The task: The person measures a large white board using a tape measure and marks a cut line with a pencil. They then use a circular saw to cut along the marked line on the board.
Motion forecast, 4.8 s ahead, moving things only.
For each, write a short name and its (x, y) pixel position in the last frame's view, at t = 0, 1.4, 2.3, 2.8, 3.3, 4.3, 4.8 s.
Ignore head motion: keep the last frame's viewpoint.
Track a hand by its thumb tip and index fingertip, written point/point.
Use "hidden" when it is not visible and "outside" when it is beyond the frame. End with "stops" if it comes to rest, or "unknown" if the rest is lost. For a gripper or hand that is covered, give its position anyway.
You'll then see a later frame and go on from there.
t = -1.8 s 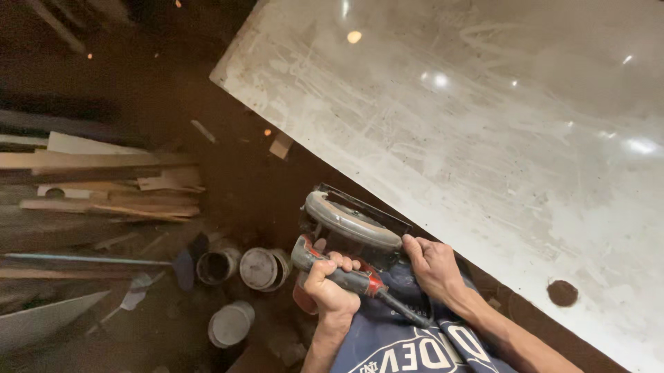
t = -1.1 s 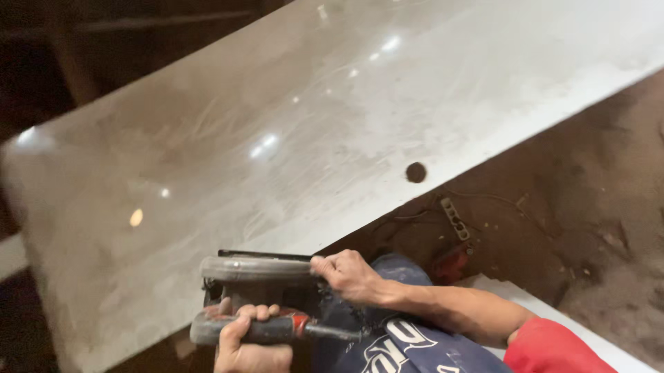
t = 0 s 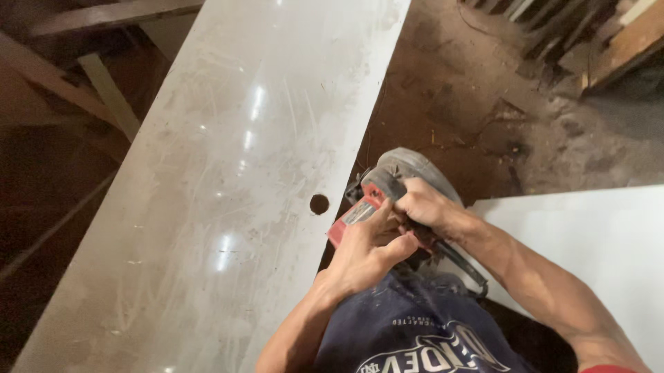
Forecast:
red and gray circular saw: (392, 195) (442, 90) outside outside outside outside outside
left hand: (399, 240)/(393, 211) (340, 196)/(342, 195) (464, 5)/(458, 12) outside outside outside outside
right hand: (391, 211)/(388, 217) (445, 93)/(438, 90) outside outside outside outside outside

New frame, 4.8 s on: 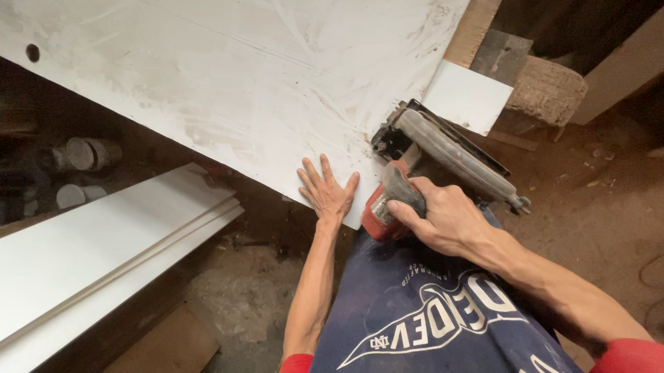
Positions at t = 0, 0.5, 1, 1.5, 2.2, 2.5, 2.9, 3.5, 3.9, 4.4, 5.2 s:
red and gray circular saw: (420, 171) (452, 148) (445, 139) (441, 136) (437, 133) (437, 132) (433, 130) (430, 129) (424, 126) (416, 123) (408, 118)
left hand: (359, 176)/(321, 154) (375, 169)/(324, 145) (373, 163)/(324, 142) (372, 161)/(326, 142) (373, 161)/(328, 140) (372, 162)/(327, 141) (371, 163)/(327, 142) (370, 162)/(327, 142) (366, 162)/(326, 144) (363, 161)/(325, 145) (370, 161)/(333, 143)
right hand: (393, 206)/(411, 185) (399, 195)/(419, 180) (391, 184)/(412, 174) (388, 181)/(408, 172) (385, 178)/(404, 170) (383, 177)/(404, 170) (381, 178)/(401, 169) (376, 176)/(397, 166) (371, 173)/(391, 162) (364, 170)/(384, 160) (352, 164)/(375, 158)

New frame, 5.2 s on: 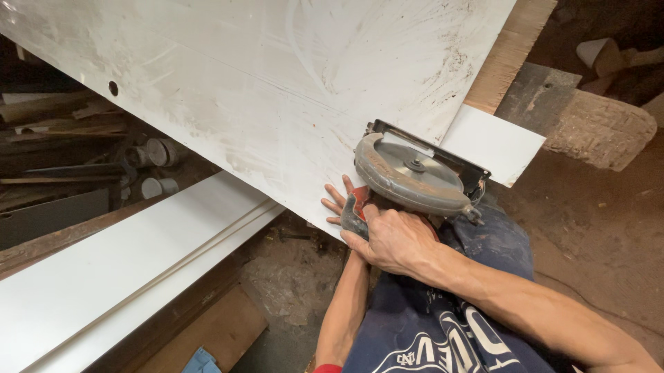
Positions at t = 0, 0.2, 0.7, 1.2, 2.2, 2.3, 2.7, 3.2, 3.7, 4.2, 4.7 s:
red and gray circular saw: (408, 184) (405, 183) (398, 180) (389, 177) (368, 166) (366, 165) (359, 161) (353, 157) (347, 155) (339, 150) (328, 144)
left hand: (386, 199)/(349, 181) (385, 200)/(357, 178) (385, 201)/(357, 180) (357, 201)/(347, 181) (317, 206)/(345, 196) (322, 207)/(346, 197) (358, 207)/(351, 203) (343, 200)/(353, 193) (352, 194)/(363, 183) (366, 201)/(370, 187) (389, 199)/(376, 185)
right hand: (346, 234)/(375, 220) (343, 232)/(373, 219) (335, 228)/(364, 213) (327, 222)/(355, 208) (307, 211)/(335, 195) (305, 209)/(333, 193) (297, 204)/(326, 192) (291, 199)/(320, 190) (284, 194)/(313, 186) (275, 187)/(303, 180) (265, 181)/(294, 175)

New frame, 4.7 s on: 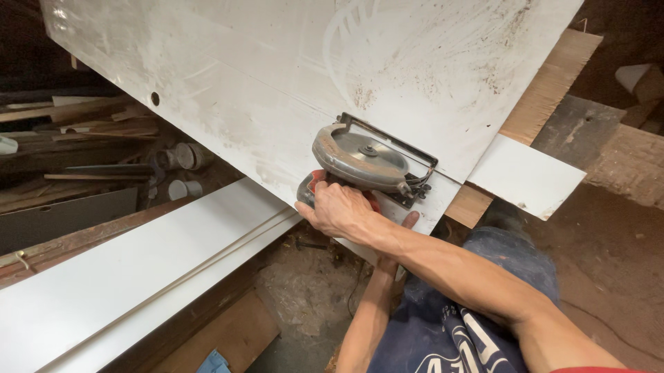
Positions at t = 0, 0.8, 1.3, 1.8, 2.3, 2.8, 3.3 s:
red and gray circular saw: (360, 169) (346, 160) (339, 157) (335, 156) (334, 157) (325, 176) (322, 188)
left hand: (415, 223)/(402, 208) (418, 220)/(400, 208) (416, 221)/(408, 211) (416, 221)/(408, 214) (402, 229)/(374, 216) (395, 237)/(373, 227) (390, 250)/(379, 244)
right hand: (298, 203)/(325, 197) (284, 194)/(311, 188) (278, 189)/(305, 186) (276, 187)/(302, 188) (275, 189)/(300, 189) (279, 189)/(298, 184) (280, 190)/(304, 190)

